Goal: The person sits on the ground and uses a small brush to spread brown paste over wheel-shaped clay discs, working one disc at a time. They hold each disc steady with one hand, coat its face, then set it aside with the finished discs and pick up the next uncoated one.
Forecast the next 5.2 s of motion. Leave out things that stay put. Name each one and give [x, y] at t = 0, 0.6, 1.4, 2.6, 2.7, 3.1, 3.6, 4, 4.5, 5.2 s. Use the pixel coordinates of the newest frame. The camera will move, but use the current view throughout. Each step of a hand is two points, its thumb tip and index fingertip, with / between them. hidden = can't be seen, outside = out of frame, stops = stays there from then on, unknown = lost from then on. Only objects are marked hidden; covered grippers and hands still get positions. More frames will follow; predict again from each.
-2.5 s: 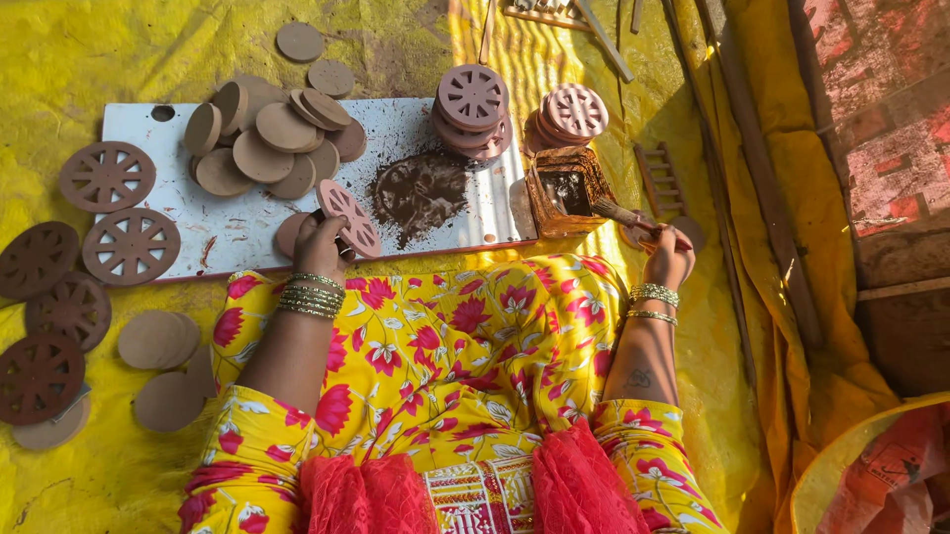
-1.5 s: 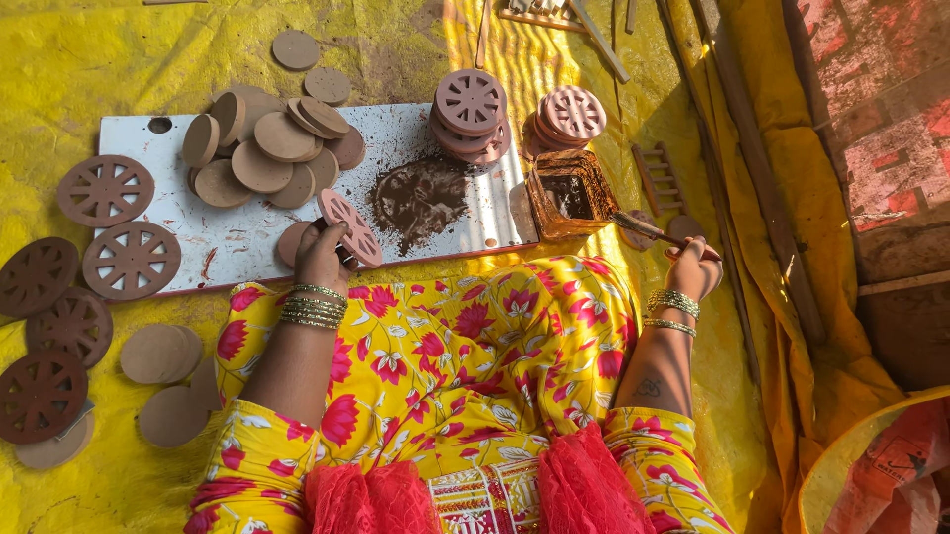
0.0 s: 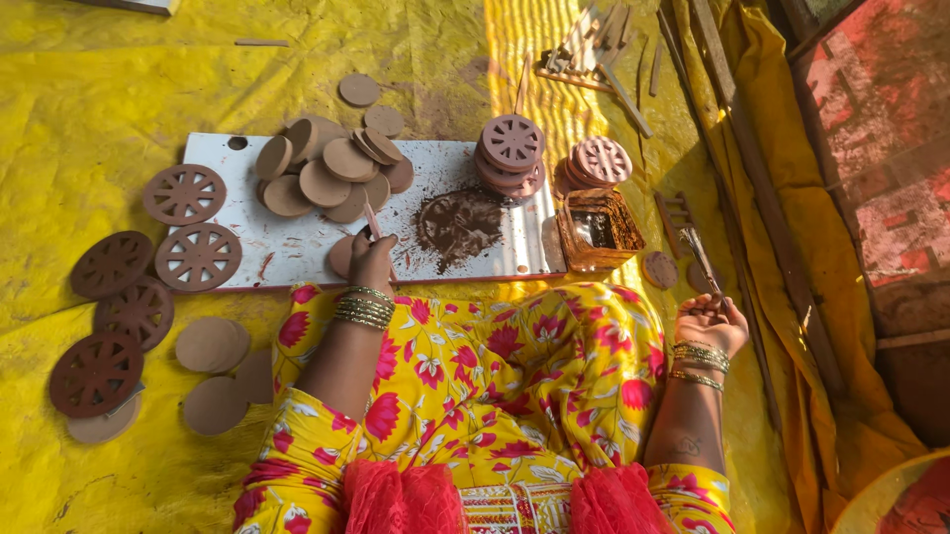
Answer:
pinkish spoked wheel disc: [373, 227] [374, 228] [435, 287] [441, 283] [437, 282] [439, 267] [437, 275] [434, 274] [438, 269] [431, 266]
red-handled paintbrush: [702, 264] [577, 182] [479, 262] [502, 258] [496, 261] [490, 268] [517, 250] stops
left hand: [392, 234]/[381, 220] [376, 235]/[377, 227] [419, 284]/[413, 275] [428, 286]/[426, 272] [430, 284]/[427, 271] [424, 284]/[423, 265] [421, 279]/[424, 265] [420, 276]/[423, 261] [426, 271]/[427, 259] [414, 266]/[412, 255]
right hand: [733, 301]/[728, 298] [616, 220]/[605, 218] [517, 250]/[498, 257] [533, 240]/[523, 249] [524, 241]/[515, 250] [518, 248]/[509, 258] [540, 235]/[529, 245] stops

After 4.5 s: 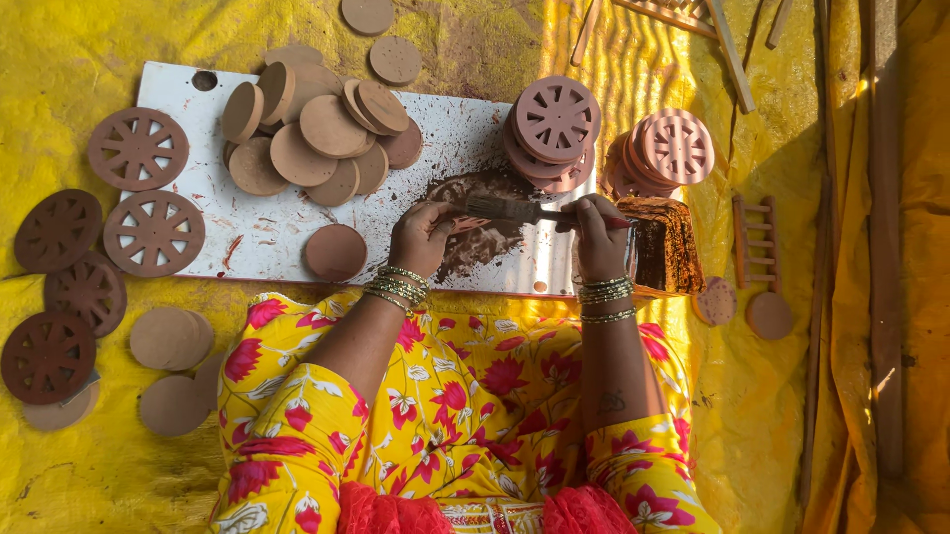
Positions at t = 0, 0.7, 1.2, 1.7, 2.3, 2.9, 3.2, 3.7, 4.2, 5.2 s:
pinkish spoked wheel disc: [463, 223] [455, 216] [456, 217] [456, 216] [452, 213] [445, 209] stops
red-handled paintbrush: [545, 214] [550, 210] [546, 204] [521, 220] [513, 226] [510, 227] [512, 225] [526, 220] [506, 235] [523, 214]
left hand: [448, 222]/[452, 209] [436, 214]/[436, 201] [438, 212]/[437, 199] [446, 214]/[443, 201] [450, 215]/[447, 203] [439, 216]/[438, 194] [450, 218]/[444, 206] [446, 215]/[443, 202] [446, 217]/[444, 206] [442, 214]/[440, 199]
right hand: [583, 204]/[569, 211] [580, 197]/[565, 205] [577, 198]/[561, 205] [547, 223]/[536, 219] [533, 232]/[523, 226] [515, 238]/[517, 227] [519, 233]/[519, 226] [529, 228]/[528, 222] [518, 243]/[518, 236] [526, 220]/[524, 216]

